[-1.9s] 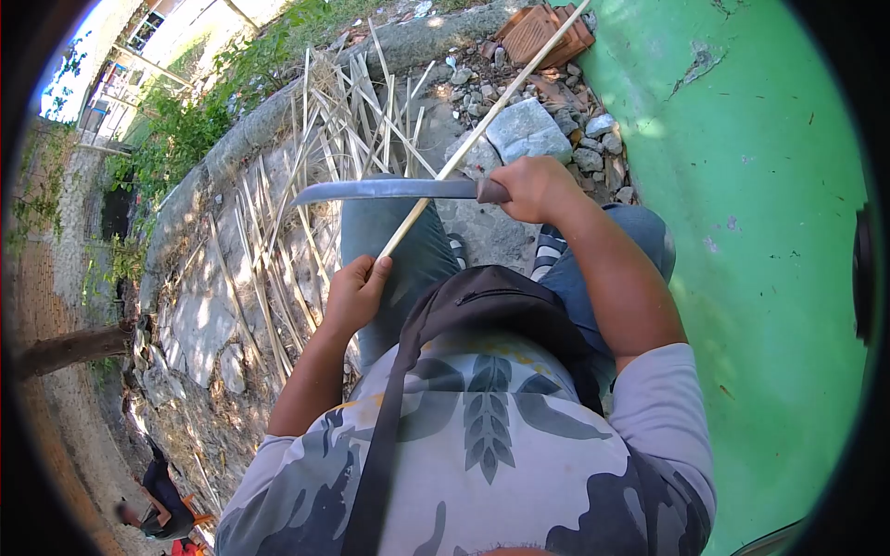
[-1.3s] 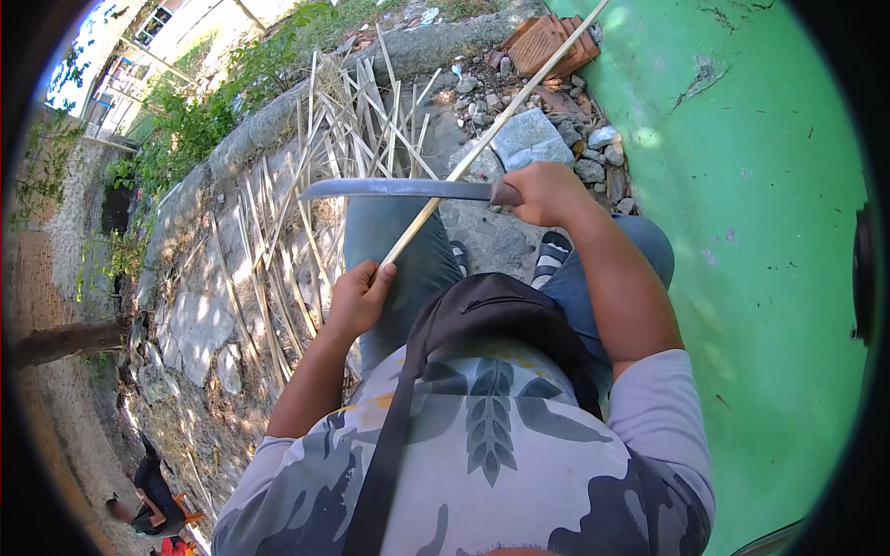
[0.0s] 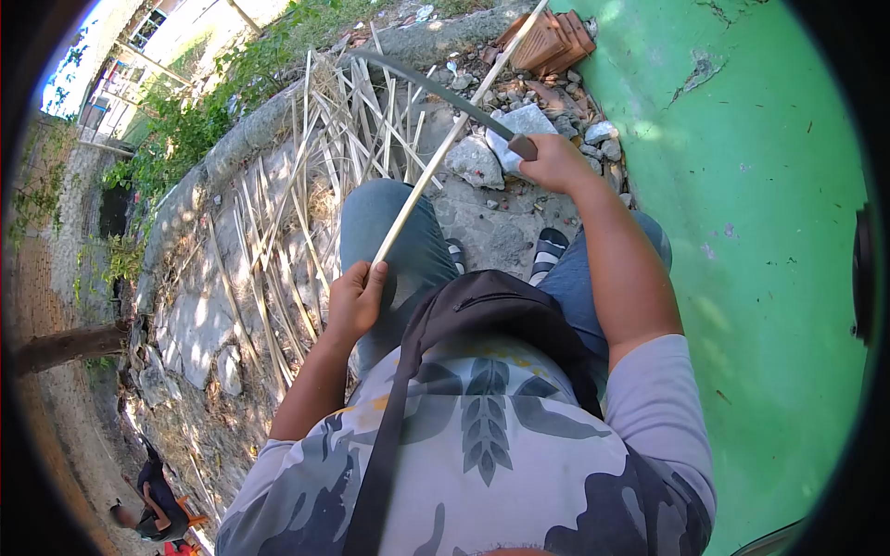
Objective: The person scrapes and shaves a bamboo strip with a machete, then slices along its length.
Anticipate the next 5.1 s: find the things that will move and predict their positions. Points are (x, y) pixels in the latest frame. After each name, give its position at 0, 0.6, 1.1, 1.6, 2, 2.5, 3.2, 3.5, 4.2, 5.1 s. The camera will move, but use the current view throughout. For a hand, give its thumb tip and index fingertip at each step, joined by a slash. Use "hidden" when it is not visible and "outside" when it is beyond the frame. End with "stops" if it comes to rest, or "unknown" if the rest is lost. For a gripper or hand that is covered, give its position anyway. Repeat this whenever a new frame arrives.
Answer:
machete with brown handle: (445, 93) (450, 90) (431, 121) (415, 158) (410, 178) (429, 121) (409, 191) (469, 88) (421, 140) (430, 119)
long pale bamboo strip: (455, 131) (467, 128) (460, 143) (473, 146) (476, 146) (433, 136) (484, 145) (462, 140) (457, 146) (460, 150)
right hand: (522, 165)/(521, 155) (521, 168)/(520, 159) (521, 179)/(518, 170) (516, 195)/(515, 186) (511, 204)/(508, 193) (514, 185)/(515, 174) (515, 207)/(510, 197) (528, 164)/(523, 157) (513, 191)/(513, 181) (515, 176)/(513, 168)

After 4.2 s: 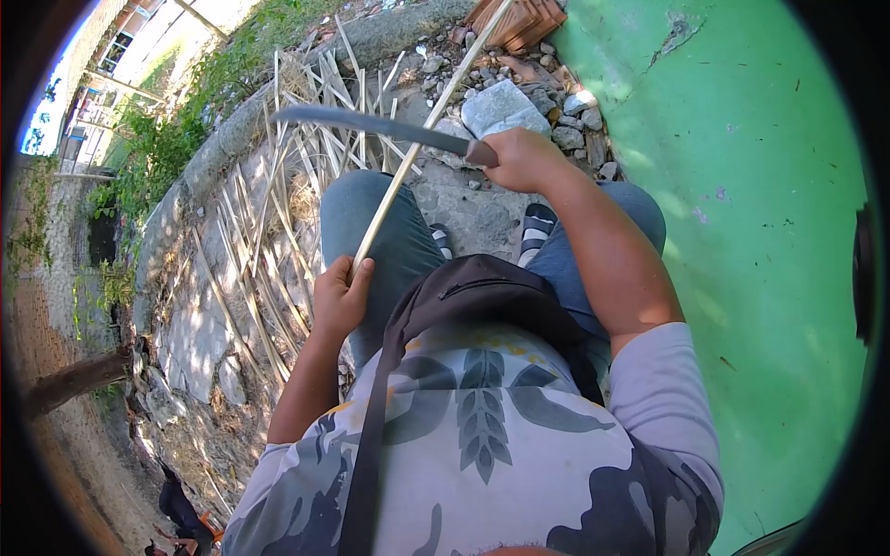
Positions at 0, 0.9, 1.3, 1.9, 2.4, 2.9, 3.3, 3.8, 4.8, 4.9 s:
machete with brown handle: (389, 128) (396, 105) (385, 167) (388, 149) (384, 141) (408, 104) (448, 65) (428, 69) (385, 165) (394, 140)
long pale bamboo strip: (427, 129) (430, 133) (453, 138) (448, 136) (451, 122) (450, 113) (455, 119) (447, 108) (473, 100) (472, 97)
right hand: (490, 169)/(489, 159) (491, 154)/(488, 146) (494, 184)/(487, 174) (490, 178)/(489, 166) (489, 180)/(488, 168) (493, 169)/(498, 158) (500, 141)/(506, 136) (498, 150)/(500, 140) (495, 196)/(494, 179) (499, 178)/(497, 164)

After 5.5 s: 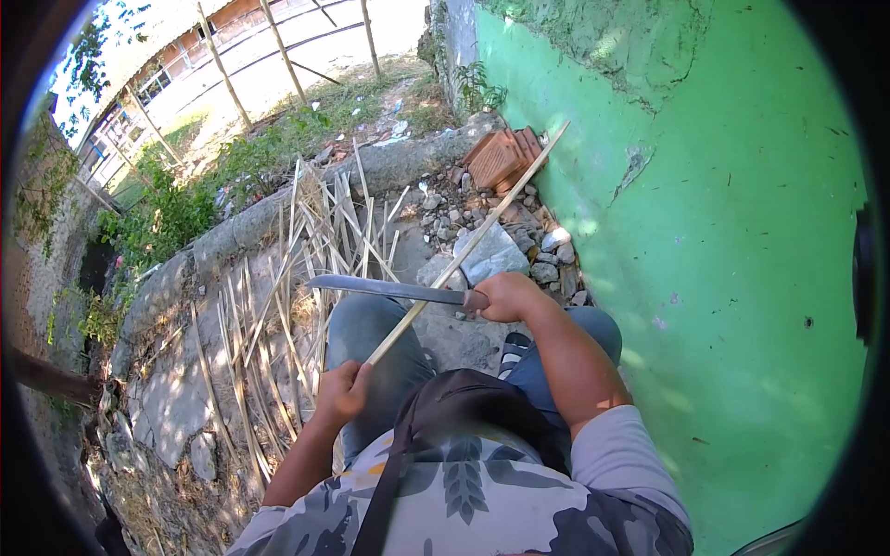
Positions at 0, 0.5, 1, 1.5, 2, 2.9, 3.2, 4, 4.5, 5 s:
machete with brown handle: (399, 289) (401, 275) (434, 249) (452, 220) (441, 214) (414, 244) (418, 234) (432, 218) (382, 267) (383, 261)
long pale bamboo strip: (469, 246) (468, 242) (473, 254) (469, 249) (459, 230) (461, 229) (457, 222) (458, 215) stops
right hand: (484, 314)/(481, 303) (484, 313)/(481, 303) (495, 299)/(494, 291) (493, 286)/(495, 279) (494, 280)/(494, 273) (484, 300)/(486, 291) (491, 282)/(493, 274) (493, 274)/(504, 265) (460, 298)/(473, 279) (456, 297)/(475, 283)

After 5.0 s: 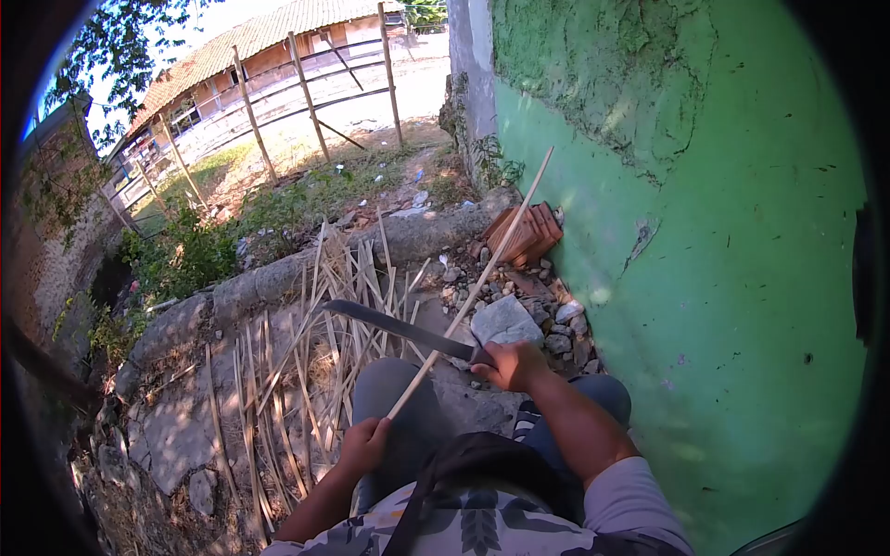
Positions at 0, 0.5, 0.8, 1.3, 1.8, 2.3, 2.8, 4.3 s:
machete with brown handle: (410, 331) (434, 320) (433, 310) (429, 312) (408, 356) (419, 343) (470, 282) (433, 313)
long pale bamboo strip: (477, 288) (490, 308) (482, 306) (485, 312) (498, 305) (491, 298) (489, 301) (480, 292)
right hand: (477, 367)/(494, 353) (485, 357)/(502, 353) (482, 349)/(499, 349) (479, 351)/(497, 350) (473, 373)/(494, 362) (478, 373)/(498, 366) (502, 331)/(517, 336) (483, 356)/(499, 354)

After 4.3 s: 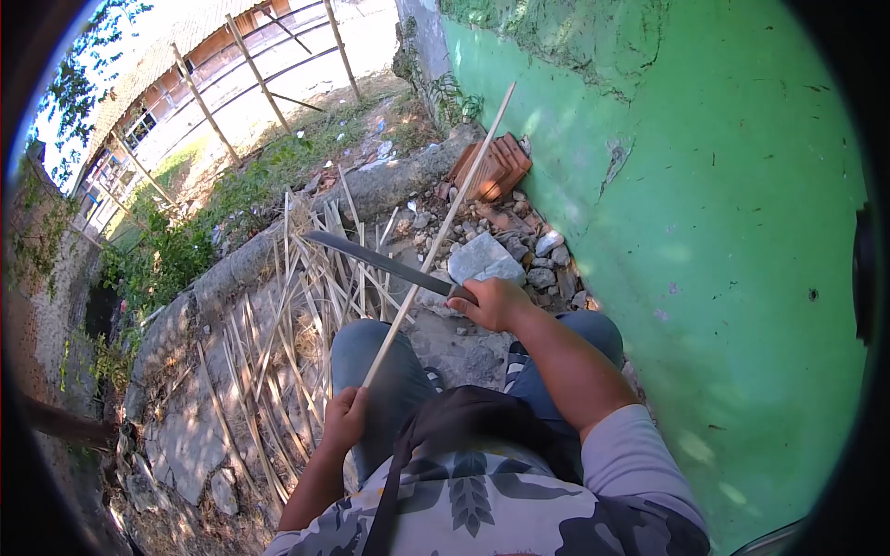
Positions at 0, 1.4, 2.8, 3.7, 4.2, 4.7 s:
machete with brown handle: (392, 267) (379, 300) (377, 299) (387, 273) (383, 280) (398, 263)
right hand: (452, 306)/(470, 300) (446, 322)/(463, 311) (441, 321)/(460, 311) (448, 302)/(468, 297) (449, 313)/(468, 301) (453, 304)/(474, 296)

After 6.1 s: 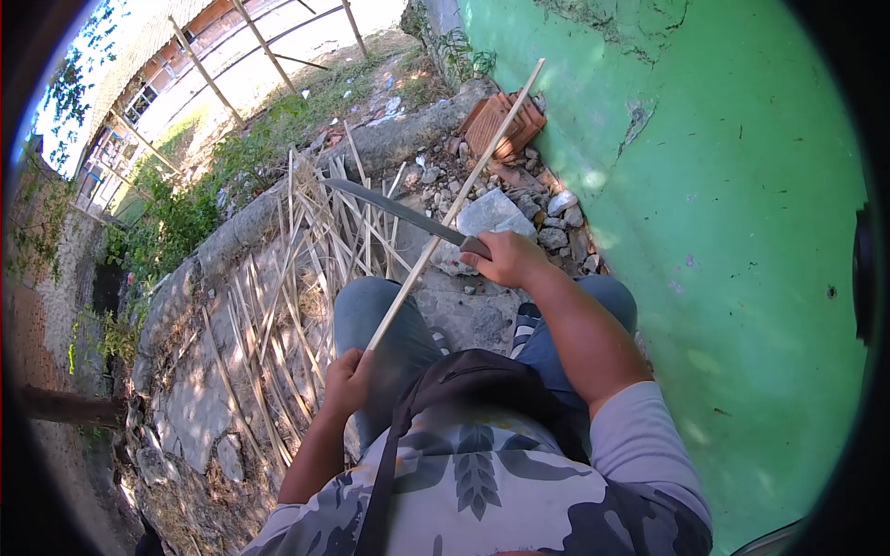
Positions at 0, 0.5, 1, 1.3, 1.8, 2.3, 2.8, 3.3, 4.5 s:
machete with brown handle: (410, 215) (398, 234) (409, 219) (406, 227) (401, 226) (380, 264) (383, 276) (406, 217) (448, 172)
right hand: (463, 259)/(482, 254) (461, 267)/(483, 258) (462, 259)/(485, 256) (462, 261)/(485, 257) (462, 261)/(484, 252) (446, 285)/(465, 267) (450, 293)/(468, 275) (465, 265)/(486, 254) (498, 240)/(506, 233)

